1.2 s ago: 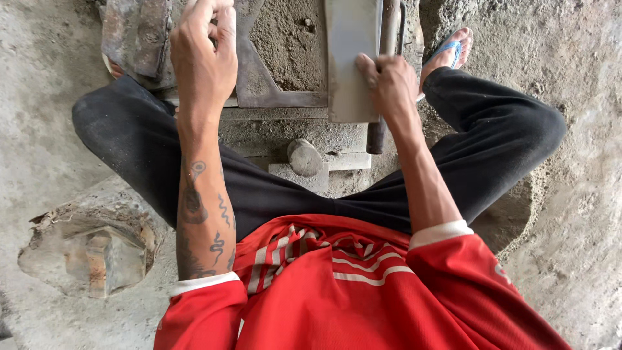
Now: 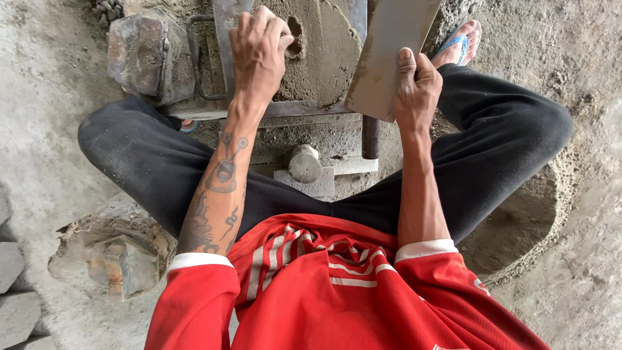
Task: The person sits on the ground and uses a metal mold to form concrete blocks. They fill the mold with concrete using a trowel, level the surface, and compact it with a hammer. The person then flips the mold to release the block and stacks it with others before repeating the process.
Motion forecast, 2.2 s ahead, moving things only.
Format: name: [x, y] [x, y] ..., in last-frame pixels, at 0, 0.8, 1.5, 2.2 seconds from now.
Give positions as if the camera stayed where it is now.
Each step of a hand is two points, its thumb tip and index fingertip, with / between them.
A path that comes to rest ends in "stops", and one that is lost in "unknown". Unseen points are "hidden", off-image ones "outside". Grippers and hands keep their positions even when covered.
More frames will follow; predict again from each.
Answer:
left hand: [291, 39]/[283, 38] [306, 49]/[291, 46] [291, 51]/[281, 41] [297, 46]/[283, 43]
right hand: [405, 55]/[413, 87] [403, 56]/[407, 86] [401, 57]/[401, 84] [394, 58]/[390, 80]

